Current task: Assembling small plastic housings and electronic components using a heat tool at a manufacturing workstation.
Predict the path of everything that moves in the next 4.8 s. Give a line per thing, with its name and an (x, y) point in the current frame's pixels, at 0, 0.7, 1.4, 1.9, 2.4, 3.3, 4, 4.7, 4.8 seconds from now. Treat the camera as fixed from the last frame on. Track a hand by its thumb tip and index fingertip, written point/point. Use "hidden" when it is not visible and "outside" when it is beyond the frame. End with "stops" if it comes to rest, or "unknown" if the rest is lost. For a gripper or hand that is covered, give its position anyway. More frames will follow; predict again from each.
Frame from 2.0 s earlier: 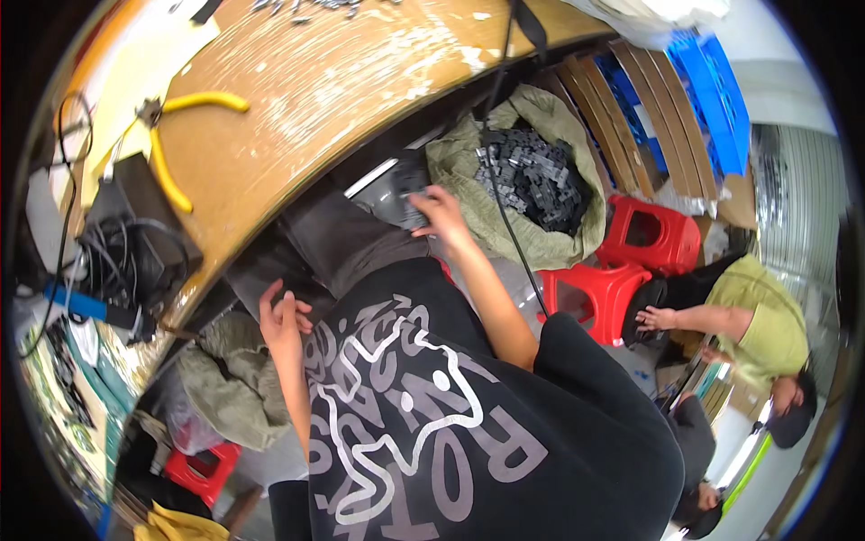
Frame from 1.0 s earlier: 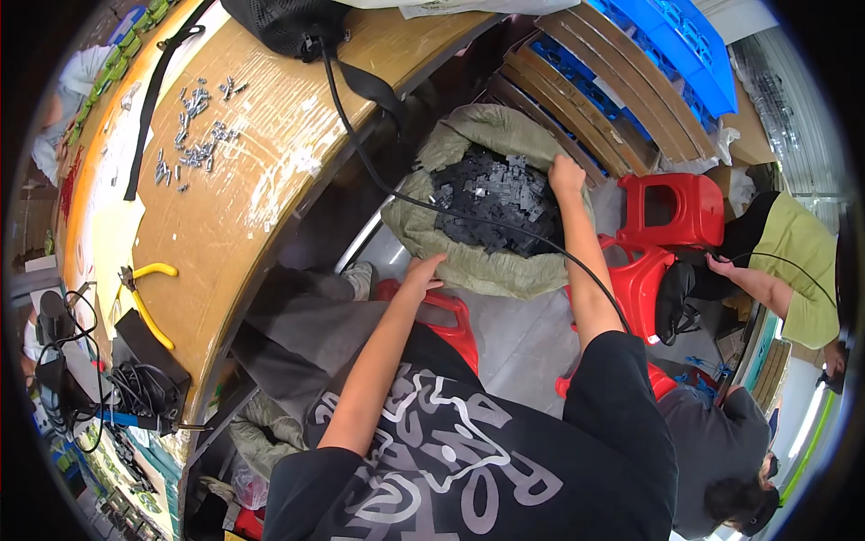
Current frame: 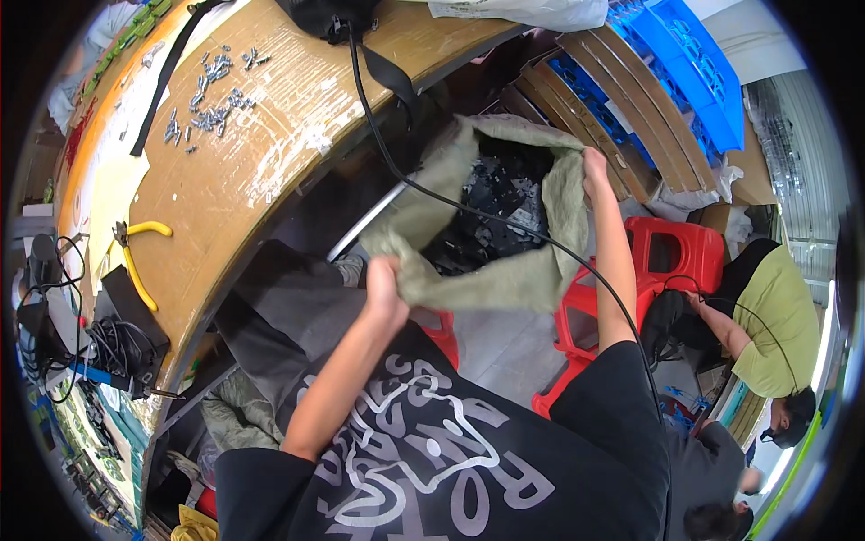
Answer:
green woven sack of dark plastic parts: (484, 214) (474, 222) (424, 260) stops
left hand: (413, 264)/(432, 254) (412, 299)/(413, 279) (289, 380)/(292, 365) (175, 462)/(172, 458) (121, 433)/(118, 450) (113, 434)/(106, 438) (110, 426)/(104, 435) (113, 438)/(110, 445) (111, 443)/(110, 449)
right hand: (584, 148)/(576, 148) (383, 281)/(384, 261) (306, 63)/(237, 23) (244, 137)/(234, 105) (259, 150)/(252, 131) (242, 116)/(241, 99) (252, 106)/(259, 99) (253, 93)/(258, 94) (263, 93)/(262, 91)

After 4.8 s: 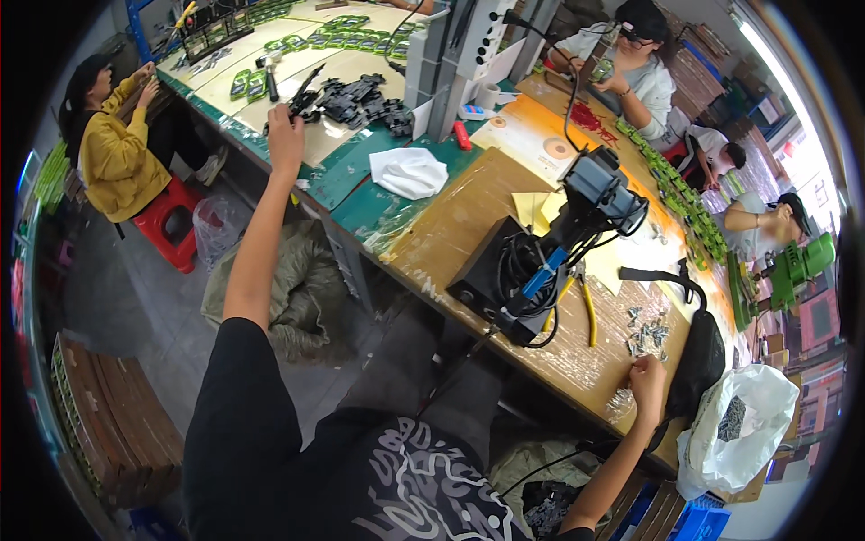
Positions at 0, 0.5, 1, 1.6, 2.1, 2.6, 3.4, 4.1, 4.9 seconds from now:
black plastic chassis housing: (303, 95) (315, 106) (306, 125) (549, 417) (556, 439) (566, 386) (547, 412) (538, 417) (499, 447)
small silver metal pin: hidden hidden hidden (609, 412) (596, 431) (595, 432) (598, 414) (594, 412) hidden
left hand: (297, 117)/(289, 112) (303, 125)/(299, 116) (291, 147)/(297, 144) (491, 443)/(524, 427) (550, 445)/(567, 429) (569, 385)/(569, 355) (540, 427)/(535, 410) (529, 439)/(521, 421) (485, 464)/(500, 451)
right hand: (639, 369)/(640, 367) (631, 374)/(633, 371) (631, 372)/(632, 374) (607, 412)/(618, 408) (593, 434)/(605, 429) (595, 435)/(605, 430) (592, 419)/(610, 415) (590, 416)/(607, 409) (555, 440)/(552, 432)

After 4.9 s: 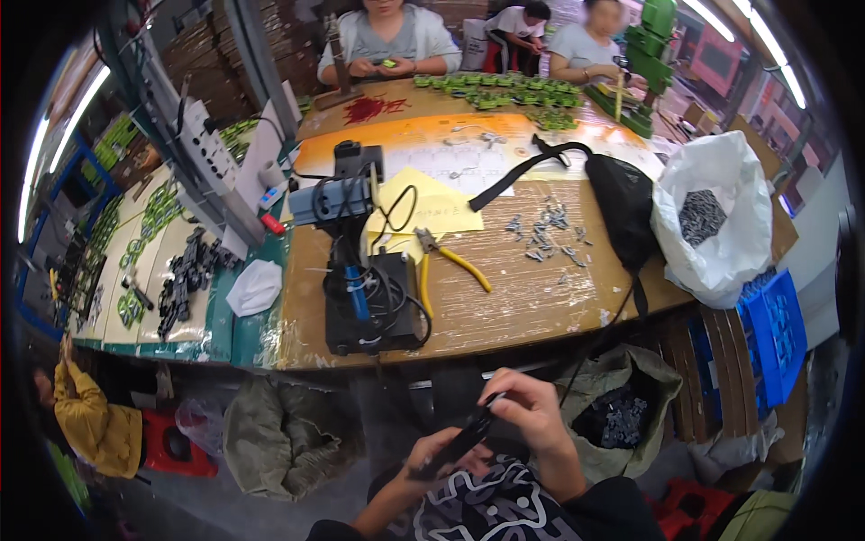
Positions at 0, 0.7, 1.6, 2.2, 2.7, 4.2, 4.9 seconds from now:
black plastic chassis housing: (459, 441) (430, 488) (408, 431) (405, 421) stops
left hand: (470, 458)/(480, 437) (432, 471)/(462, 473) (410, 415)/(403, 402) (402, 400)/(397, 387) stops
right hand: (493, 406)/(486, 401) (464, 464)/(451, 459) (413, 440)/(410, 415) (413, 422)/(408, 397) stops

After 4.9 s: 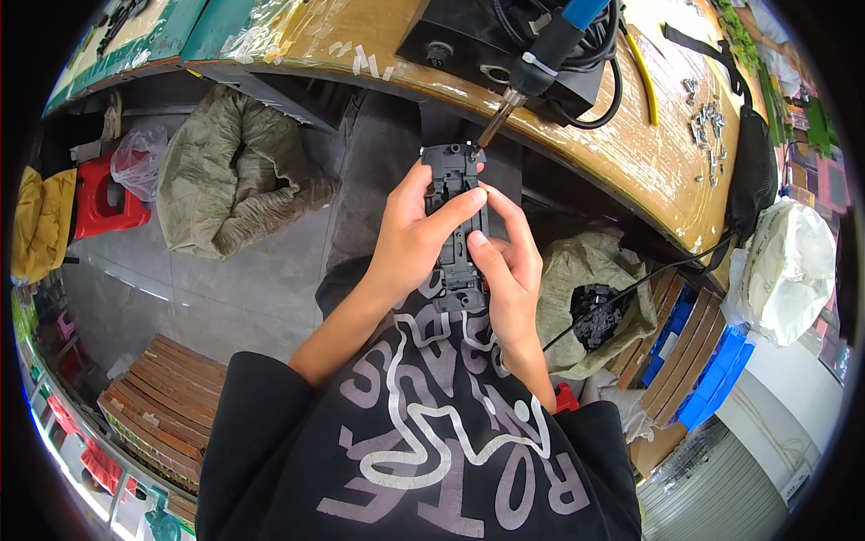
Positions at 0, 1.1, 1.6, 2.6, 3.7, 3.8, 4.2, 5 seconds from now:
black plastic chassis housing: (456, 227) (457, 226) (457, 201) (603, 319) hidden hidden hidden hidden
left hand: (478, 195)/(475, 167) (474, 195)/(470, 166) (464, 190)/(456, 174) outside (272, 167)/(281, 148) (186, 105)/(191, 91) outside/(137, 16) outside
right hand: (473, 237)/(483, 188) (473, 236)/(480, 187) (467, 206)/(469, 199) (597, 315)/(600, 324) (695, 178)/(695, 179) (692, 180)/(693, 180) (687, 183)/(690, 185) (697, 199)/(697, 196)

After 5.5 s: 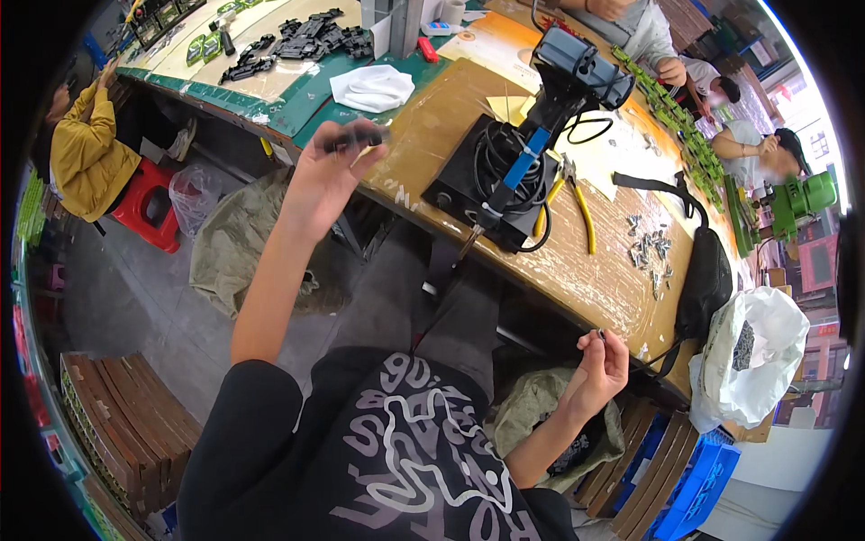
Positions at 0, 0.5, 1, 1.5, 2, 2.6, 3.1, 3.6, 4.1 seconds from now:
black plastic chassis housing: (351, 139) (460, 349) (502, 355) (472, 315) (458, 321) (467, 348) (467, 351) (457, 345) (445, 343)
small silver metal pin: (600, 334) (501, 416) (497, 398) (551, 361) (525, 344) (521, 343) (521, 344) (514, 340) (504, 334)
left hand: (343, 140)/(344, 134) (453, 300)/(459, 299) (488, 332)/(505, 290) (474, 327)/(471, 302) (462, 340)/(440, 311) (472, 365)/(450, 346) (468, 369)/(453, 349) (460, 362)/(444, 345) (450, 360)/(430, 340)
right hand: (595, 337)/(603, 329) (504, 413)/(513, 403) (480, 398)/(499, 386) (539, 362)/(557, 359) (517, 349)/(534, 345) (521, 347)/(531, 343) (519, 345)/(530, 344) (517, 340)/(525, 340) (508, 334)/(513, 335)

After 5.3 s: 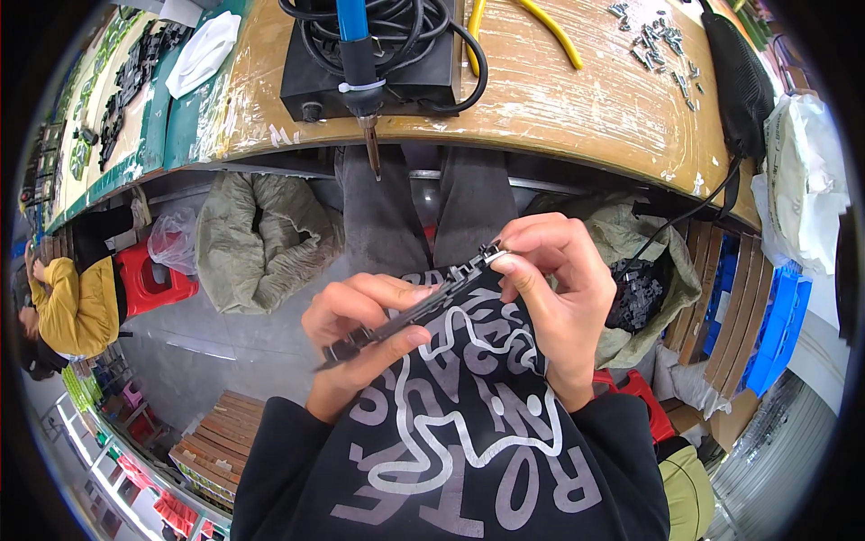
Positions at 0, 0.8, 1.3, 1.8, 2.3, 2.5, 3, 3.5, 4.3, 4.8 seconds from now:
black plastic chassis housing: (411, 311) (475, 340) (631, 112) (656, 70) (643, 64) (650, 76) (655, 81) (653, 82) (454, 245) (405, 239)
left hand: (426, 332)/(378, 320) (513, 299)/(544, 318) (657, 83)/(647, 91) (673, 84)/(651, 69) (637, 92)/(651, 71) (642, 99)/(651, 73) (669, 91)/(646, 79) (665, 93)/(647, 75) (473, 233)/(465, 219) (410, 204)/(406, 194)
right hand: (499, 257)/(506, 243) (553, 296)/(541, 285) (707, 171)/(699, 140) (644, 145)/(632, 118) (616, 125)/(614, 93) (626, 139)/(621, 104) (641, 151)/(634, 127) (636, 149)/(631, 123) (501, 261)/(505, 246) (426, 258)/(432, 251)

